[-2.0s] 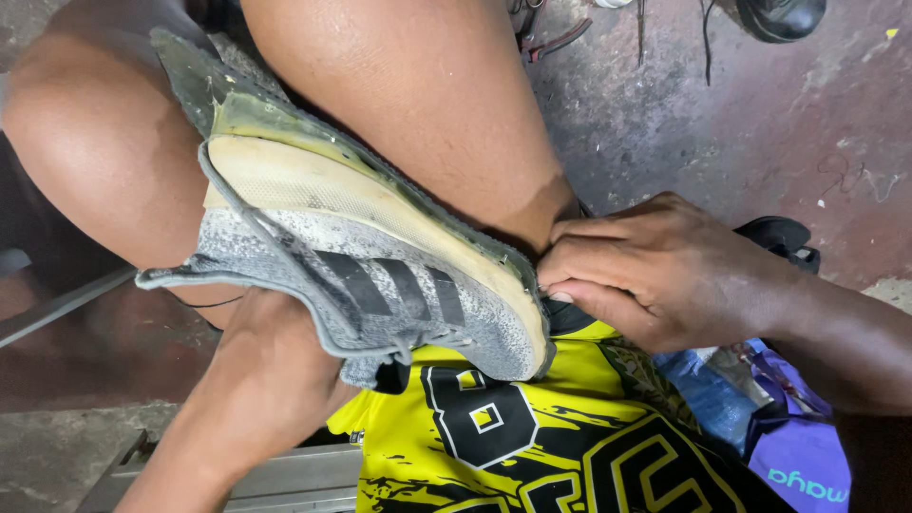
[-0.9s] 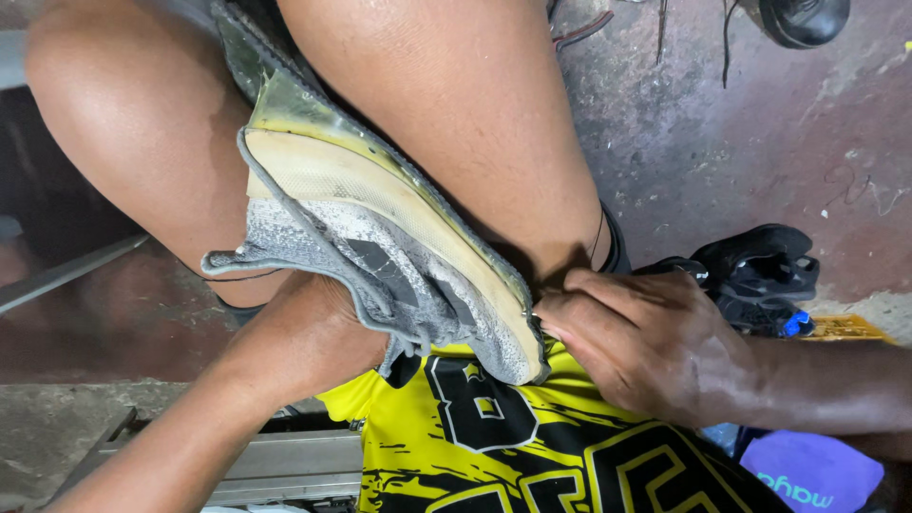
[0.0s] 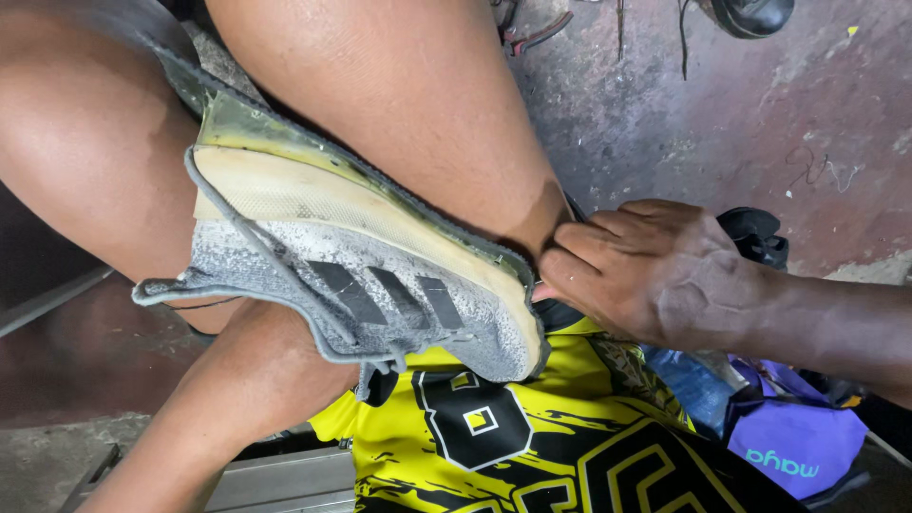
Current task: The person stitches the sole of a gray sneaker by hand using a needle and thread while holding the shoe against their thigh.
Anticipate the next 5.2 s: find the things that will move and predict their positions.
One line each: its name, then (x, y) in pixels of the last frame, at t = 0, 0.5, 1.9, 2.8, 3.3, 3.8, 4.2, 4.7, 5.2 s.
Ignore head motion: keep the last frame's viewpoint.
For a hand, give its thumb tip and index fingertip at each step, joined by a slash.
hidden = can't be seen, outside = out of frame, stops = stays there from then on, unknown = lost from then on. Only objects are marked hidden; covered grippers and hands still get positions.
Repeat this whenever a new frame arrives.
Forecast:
gray sneaker: (349, 249) (350, 246) (334, 245) (339, 249) (344, 241) (366, 233) (355, 236) (360, 245) (363, 256)
stitching awl: (538, 285) (550, 271) hidden hidden hidden hidden (649, 286) (664, 243) (675, 211)
black thread: (202, 304) (199, 300) (554, 257) (561, 280) (567, 287) (590, 301) (564, 310) (251, 314) (268, 336)
left hand: (371, 325)/(391, 298) (373, 337)/(401, 299) (333, 358)/(353, 322) (546, 326)/(560, 282) (535, 331)/(551, 290) (572, 329)/(602, 294) (540, 338)/(583, 267) (582, 364)/(609, 225) (600, 358)/(620, 202)
right hand: (553, 303)/(573, 269) (549, 291)/(580, 255) (592, 255)/(638, 234) (565, 277)/(610, 250) (567, 319)/(596, 311) (602, 314)/(593, 303) (595, 321)/(595, 317) (588, 259)/(604, 257) (666, 210)/(639, 186)

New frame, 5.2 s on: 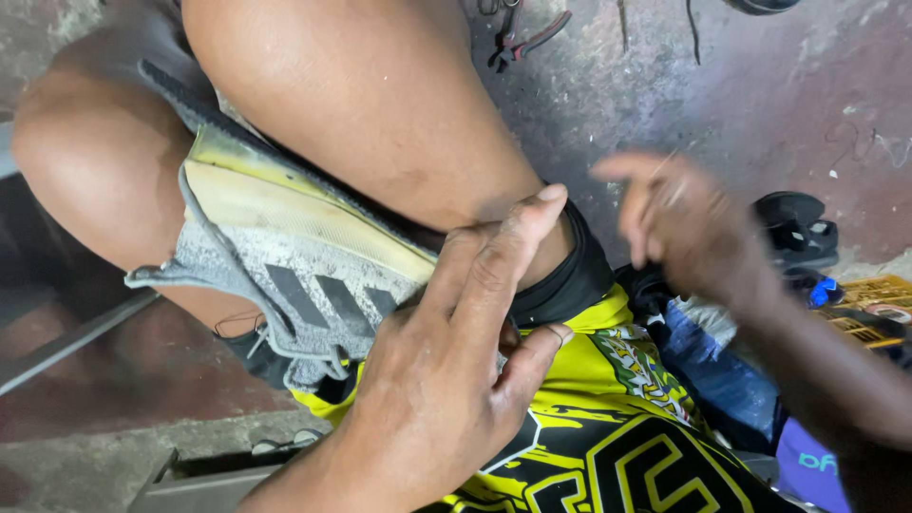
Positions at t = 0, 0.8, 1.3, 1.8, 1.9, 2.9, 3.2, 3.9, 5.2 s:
gray sneaker: (321, 254) (330, 250) (398, 227) (359, 233) (363, 234) (348, 259) (347, 259) (356, 264) (335, 267)
stitching awl: (670, 192) (543, 280) (580, 246) (556, 266) (550, 272) (591, 282) (560, 285) (564, 304) (587, 315)
black thread: (237, 325) hidden hidden (196, 278) (210, 279) (196, 299) (204, 301) (202, 295) (198, 307)
left hand: (560, 340)/(551, 187) (303, 327)/(280, 299) (263, 330)/(267, 327) (104, 325)/(75, 390) (63, 321)/(42, 382) (336, 328)/(344, 306) (338, 325)/(339, 311) (315, 345)/(330, 308) (321, 334)/(326, 294)
right hand: (659, 192)/(632, 170) (501, 343)/(488, 243) (520, 292)/(521, 219) (498, 306)/(499, 248) (501, 309)/(502, 251) (544, 354)/(513, 224) (537, 333)/(521, 273) (581, 312)/(555, 315) (570, 301)/(564, 333)

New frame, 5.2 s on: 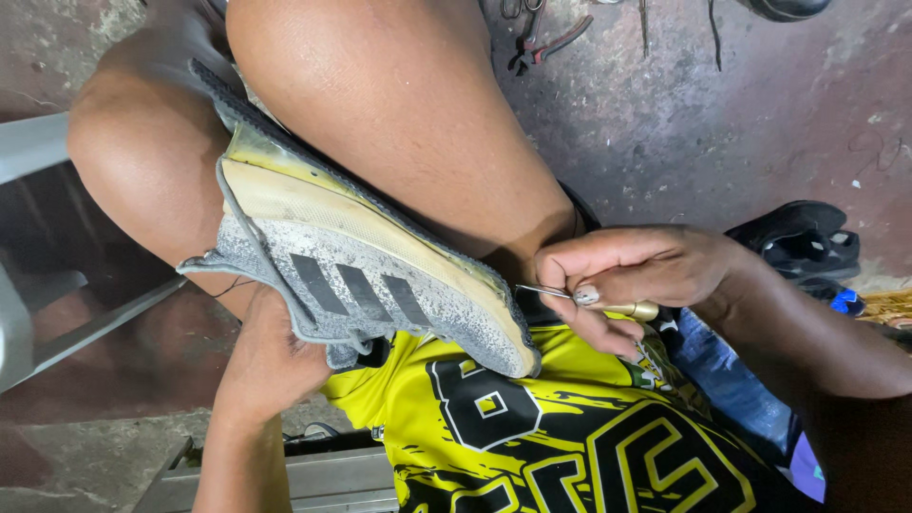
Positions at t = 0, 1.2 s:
stitching awl: (601, 302) (517, 202)
right hand: (585, 289)/(578, 320) (489, 227)/(514, 254)

